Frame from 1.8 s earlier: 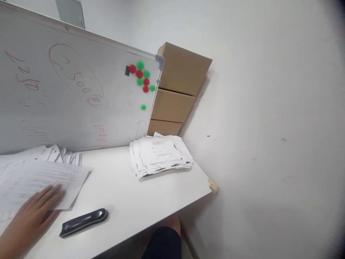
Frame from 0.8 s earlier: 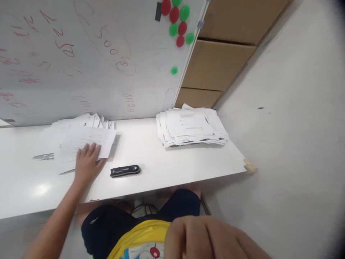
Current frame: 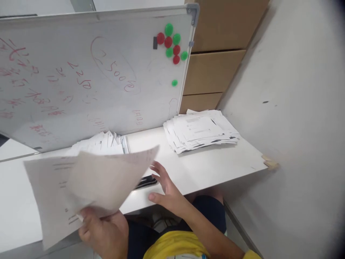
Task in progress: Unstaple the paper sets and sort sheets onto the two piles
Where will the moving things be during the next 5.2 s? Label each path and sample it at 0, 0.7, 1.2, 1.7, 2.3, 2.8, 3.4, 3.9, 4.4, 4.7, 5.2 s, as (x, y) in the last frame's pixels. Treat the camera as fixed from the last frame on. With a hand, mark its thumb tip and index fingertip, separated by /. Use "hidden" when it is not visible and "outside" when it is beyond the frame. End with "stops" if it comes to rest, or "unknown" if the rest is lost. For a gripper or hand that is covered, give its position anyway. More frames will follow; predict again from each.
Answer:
white paper set with printed text: (89, 189) (198, 182) (198, 178) (199, 182) (188, 185) (186, 186) (181, 192) (178, 183) (205, 144) (216, 129) (212, 127)
left hand: (104, 207)/(97, 192) (165, 191)/(158, 182) (172, 193)/(173, 181) (171, 185)/(174, 179) (148, 182)/(143, 169) (148, 179)/(146, 173) (149, 181)/(149, 171) (157, 176)/(156, 166) (144, 178)/(143, 168) (123, 174)/(118, 164) (121, 171)/(107, 161)
right hand: (147, 199)/(151, 165) (212, 176)/(210, 171) (205, 182)/(202, 174) (209, 178)/(206, 170) (202, 183)/(194, 176) (204, 185)/(195, 180) (199, 186)/(192, 182) (197, 180)/(189, 176) unknown

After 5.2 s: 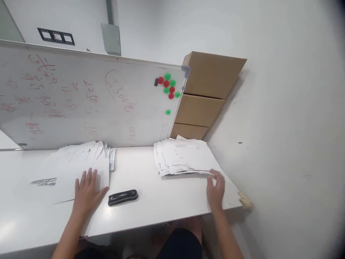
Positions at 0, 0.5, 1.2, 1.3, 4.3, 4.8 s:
plain white paper set: (82, 178) (91, 176) (107, 175) (107, 175) (111, 201) (122, 207)
left hand: (103, 184)/(92, 170) (91, 172)/(75, 168) (82, 168)/(68, 169) (83, 169)/(70, 169) unknown
right hand: (208, 176)/(208, 171) (171, 196)/(168, 192) (130, 171)/(129, 166) (128, 172)/(130, 162) (140, 195)/(147, 181) (153, 203)/(153, 199)

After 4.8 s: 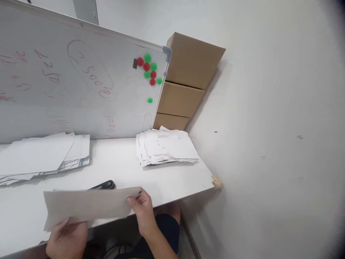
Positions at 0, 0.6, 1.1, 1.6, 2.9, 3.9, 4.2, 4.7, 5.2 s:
plain white paper set: (92, 205) (120, 202) (125, 197) (141, 190) (128, 203) (179, 156) (180, 149) (175, 146) (174, 146)
right hand: (128, 197)/(128, 192) (148, 198)/(148, 197) (155, 195)/(152, 197) (158, 184)/(154, 179) (149, 196)/(146, 193) (194, 157)/(193, 157) (193, 145)/(195, 143) (167, 157)/(173, 150) (164, 158)/(170, 153)

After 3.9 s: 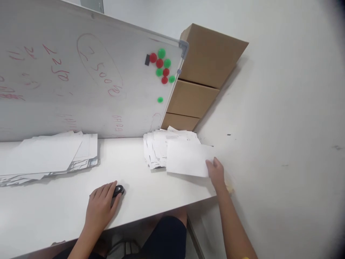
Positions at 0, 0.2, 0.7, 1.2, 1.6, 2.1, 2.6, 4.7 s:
black stapler: (112, 193) (110, 193) (110, 194) (108, 194) (105, 198) stops
plain white paper set: (190, 159) (189, 151) (185, 148) (184, 148) (186, 150) stops
white paper set with printed border: hidden hidden hidden hidden (42, 152) (94, 173) (150, 201) (162, 207)
left hand: (118, 194)/(117, 182) (118, 195)/(117, 182) (117, 195)/(116, 183) (116, 195)/(117, 183) (77, 171)/(72, 159) (100, 196)/(111, 187) (75, 168)/(73, 157) (139, 214)/(139, 210)
right hand: (206, 161)/(204, 160) (205, 148)/(206, 145) (176, 159)/(182, 152) (173, 161)/(179, 155) (164, 183)/(164, 172) (152, 194)/(152, 181) (168, 197)/(165, 190) (176, 203)/(175, 195)

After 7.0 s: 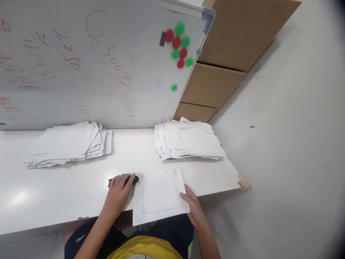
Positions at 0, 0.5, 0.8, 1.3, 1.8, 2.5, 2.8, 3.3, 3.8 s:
black stapler: (124, 181) (126, 184) (125, 183) (123, 183) (123, 186) stops
white paper set with printed border: (160, 196) (159, 197) (162, 192) (157, 194) (155, 201) (169, 198) (201, 143) (201, 142) (205, 143)
left hand: (125, 186)/(136, 175) (127, 187)/(136, 177) (125, 187)/(134, 175) (124, 187)/(133, 176) (126, 188)/(136, 177) (127, 190)/(133, 179) (88, 173)/(77, 160) (80, 155)/(72, 146) (111, 161)/(109, 159)
right hand: (180, 192)/(176, 183) (180, 194)/(178, 185) (182, 193)/(182, 183) (179, 193)/(178, 185) (177, 194)/(174, 185) (190, 188)/(187, 182) (216, 147)/(213, 142) (216, 162)/(217, 154) (201, 187)/(198, 182)

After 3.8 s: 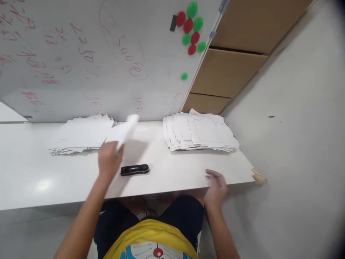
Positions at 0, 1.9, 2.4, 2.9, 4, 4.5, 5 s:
creased printed receipt set: (122, 132) (180, 188) (216, 165) (180, 178) (190, 176) (181, 175) (183, 178)
loose white sheet: hidden (146, 160) (116, 148) (78, 132) stops
left hand: (123, 146)/(121, 145) (136, 167)/(141, 160) unknown
right hand: (211, 175)/(208, 170) (197, 190)/(195, 184) (233, 188)/(229, 181) (194, 192)/(190, 187) (207, 179)/(207, 179) (203, 174)/(200, 171) (204, 177)/(198, 176)

